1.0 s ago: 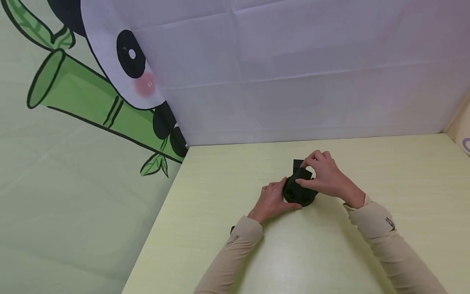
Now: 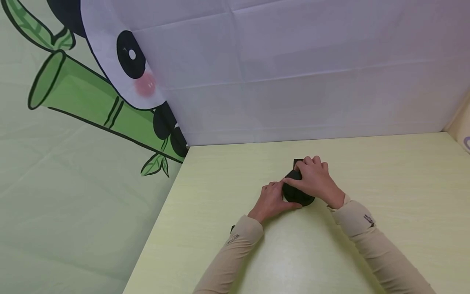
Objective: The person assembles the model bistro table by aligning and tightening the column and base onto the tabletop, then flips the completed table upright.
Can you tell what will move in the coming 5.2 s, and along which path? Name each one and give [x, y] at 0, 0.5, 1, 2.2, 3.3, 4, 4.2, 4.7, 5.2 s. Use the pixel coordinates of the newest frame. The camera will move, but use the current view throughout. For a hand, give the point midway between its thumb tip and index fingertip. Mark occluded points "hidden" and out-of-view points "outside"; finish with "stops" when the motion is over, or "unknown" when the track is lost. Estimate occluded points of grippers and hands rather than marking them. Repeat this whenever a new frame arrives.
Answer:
black table leg with threaded tip: [295, 179] [295, 180] [297, 183] [294, 187] [287, 187] [286, 186] [285, 186] stops

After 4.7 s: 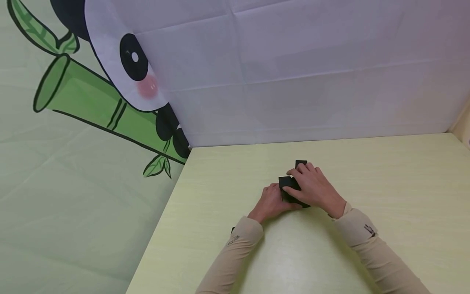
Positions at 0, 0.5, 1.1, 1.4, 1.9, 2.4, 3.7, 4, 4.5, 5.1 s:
right hand: [281, 182] [283, 182] [283, 178] [284, 176] [290, 178] [290, 180] [288, 186] [287, 186] stops

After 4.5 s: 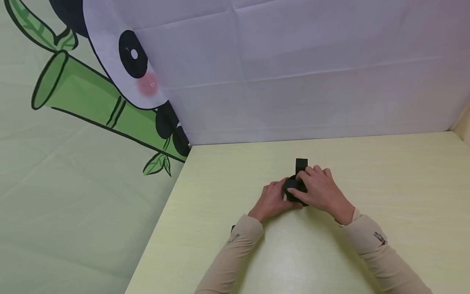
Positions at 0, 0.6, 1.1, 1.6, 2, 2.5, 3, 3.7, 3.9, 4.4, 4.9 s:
black table leg with threaded tip: [292, 187] [289, 186] [287, 186] [287, 185] [287, 185] [287, 186] [287, 186] [289, 185] [289, 183] [294, 163] hidden
round black model tabletop with legs: [300, 190] [301, 190] [300, 190] [300, 190] [300, 191] [301, 191] [302, 190] [303, 190] [303, 191] [312, 178] [313, 176]
left hand: [289, 191] [290, 195] [291, 194] [291, 195] [290, 196] [289, 194] [285, 193] [286, 193] [289, 193] [291, 180] [293, 175]
right hand: [288, 186] [286, 188] [281, 184] [281, 183] [280, 183] [291, 175] [315, 184] [306, 196] [307, 195] [322, 176] [318, 174]

